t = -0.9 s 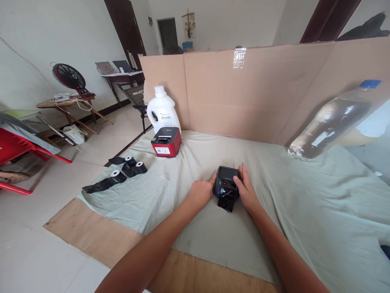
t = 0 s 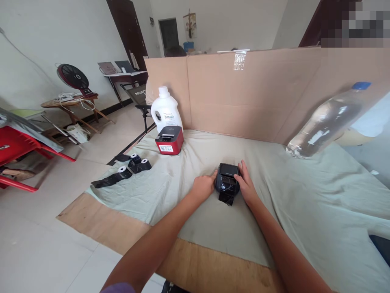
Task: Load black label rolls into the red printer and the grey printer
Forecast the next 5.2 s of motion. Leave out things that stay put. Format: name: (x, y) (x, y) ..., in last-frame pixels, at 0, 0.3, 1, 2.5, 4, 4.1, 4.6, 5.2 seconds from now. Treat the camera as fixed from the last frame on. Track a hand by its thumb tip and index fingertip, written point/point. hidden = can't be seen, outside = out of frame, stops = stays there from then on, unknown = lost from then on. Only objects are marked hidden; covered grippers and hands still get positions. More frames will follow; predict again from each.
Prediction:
black label roll: hidden hidden (228, 180) (146, 166) (137, 145) (149, 136) (162, 146) (164, 148)
right hand: (235, 174)/(242, 161) (239, 179)/(237, 162) (237, 159)/(234, 162) (147, 157)/(152, 160) (147, 148)/(148, 139) (159, 140)/(160, 128) (166, 151)/(166, 141) (172, 150)/(171, 142)

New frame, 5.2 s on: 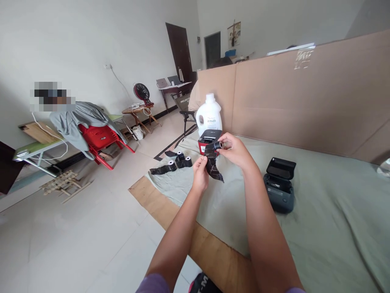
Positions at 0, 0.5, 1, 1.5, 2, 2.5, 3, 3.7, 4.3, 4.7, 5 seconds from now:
black label roll: (214, 147) (211, 147) (210, 150) (210, 155) (208, 157) (209, 151) (216, 157) (214, 155) (209, 158) (188, 171) (189, 176)
left hand: (207, 156)/(207, 162) (204, 156)/(205, 160) (196, 152)/(200, 154) (197, 151)/(202, 155) (198, 153)/(202, 154) (198, 151)/(202, 155) (214, 160)/(214, 161) (215, 158)/(209, 151) (212, 161)/(208, 158) (190, 174)/(189, 170) (185, 171)/(181, 166)
right hand: (219, 150)/(218, 143) (216, 150)/(216, 143) (215, 153)/(214, 146) (215, 155)/(214, 148) (212, 158)/(214, 152) (208, 150)/(211, 149) (216, 149)/(215, 145) (215, 149)/(212, 148) unknown

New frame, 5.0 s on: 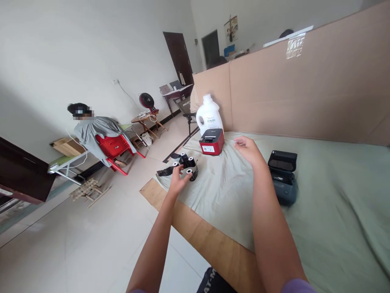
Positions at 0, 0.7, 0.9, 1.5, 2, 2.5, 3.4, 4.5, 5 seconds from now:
grey label printer: (283, 182) (283, 182) (283, 182) (283, 182) (283, 182) (283, 182) (277, 190) stops
black label roll: (191, 162) (206, 148) (245, 155) (280, 176) (281, 179) (280, 179) (278, 189) hidden hidden
left hand: (187, 172)/(184, 167) (204, 146)/(205, 142) (242, 154)/(241, 148) (285, 196)/(267, 175) (282, 196)/(271, 179) (282, 196)/(269, 177) (277, 201)/(280, 204) (273, 196)/(279, 195) (266, 201)/(268, 177)
right hand: (234, 144)/(233, 141) (226, 140)/(221, 136) (248, 157)/(240, 152) (285, 173)/(281, 169) (288, 171)/(287, 168) (287, 172)/(282, 169) (285, 174)/(280, 174) (279, 179)/(282, 170) (300, 182)/(287, 179)

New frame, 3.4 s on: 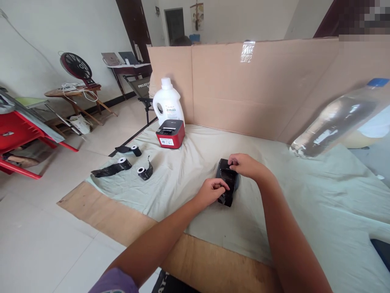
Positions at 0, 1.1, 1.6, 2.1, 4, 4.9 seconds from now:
grey label printer: (227, 180) (226, 179) (227, 179) (286, 168) (324, 176) (324, 176)
red label printer: (171, 134) (171, 134) (171, 134) (171, 134) (189, 127) (236, 164)
left hand: (226, 189)/(228, 191) (224, 185)/(228, 184) (218, 190)/(221, 169) (276, 181)/(270, 163) (177, 127)/(178, 127) (226, 167)/(227, 162)
right hand: (233, 165)/(230, 165) (229, 169)/(232, 162) (242, 171)/(234, 169) (316, 157)/(287, 156) unknown

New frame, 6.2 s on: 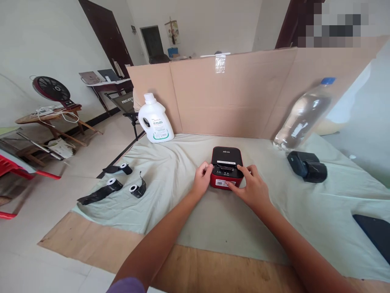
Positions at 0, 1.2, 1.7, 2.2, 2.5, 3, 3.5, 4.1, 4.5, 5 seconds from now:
black label roll: (138, 190) (138, 190) (138, 190) (138, 190) (138, 190) (137, 189) (182, 167) (226, 162) (228, 165) (229, 169)
black label roll: hidden hidden hidden (155, 151) (152, 159) stops
left hand: (212, 164)/(210, 173) (210, 168)/(215, 166) (211, 169)/(215, 165) stops
right hand: (228, 181)/(238, 166) (226, 164)/(220, 165) (226, 162)/(225, 162) (153, 151)/(153, 145) (152, 159)/(152, 153) (132, 194)/(133, 192) (179, 171)/(185, 164) (228, 160)/(224, 156) (229, 155)/(234, 158) (242, 145)/(240, 143)

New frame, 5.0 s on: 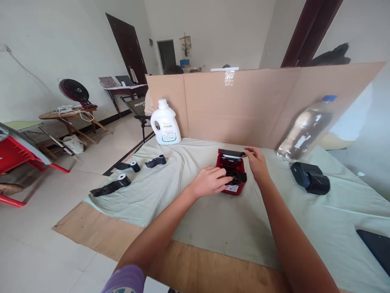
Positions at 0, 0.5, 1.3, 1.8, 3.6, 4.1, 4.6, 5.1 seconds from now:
grey label printer: (308, 177) (308, 177) (308, 177) (308, 177) (308, 177) (308, 177) (298, 176) (223, 171)
red label printer: (232, 172) (232, 172) (231, 173) (231, 173) (165, 149) (168, 151) stops
black label roll: (233, 174) (231, 187) (231, 185) (231, 185) hidden hidden hidden hidden
black label roll: (160, 160) (160, 160) (160, 160) (148, 161) (143, 173) stops
left hand: (226, 183)/(231, 179) (224, 185)/(230, 178) (197, 164)/(197, 157) (150, 163)/(149, 158) (155, 146)/(160, 143) (207, 166)/(212, 162) (224, 203)/(226, 189) (223, 203)/(224, 190)
right hand: (246, 152)/(244, 150) (246, 168)/(245, 168) (245, 170)/(244, 164) (245, 169)/(243, 164) (166, 157)/(174, 144) (310, 189)/(325, 188) (286, 171)/(301, 170) (218, 173)/(233, 163)

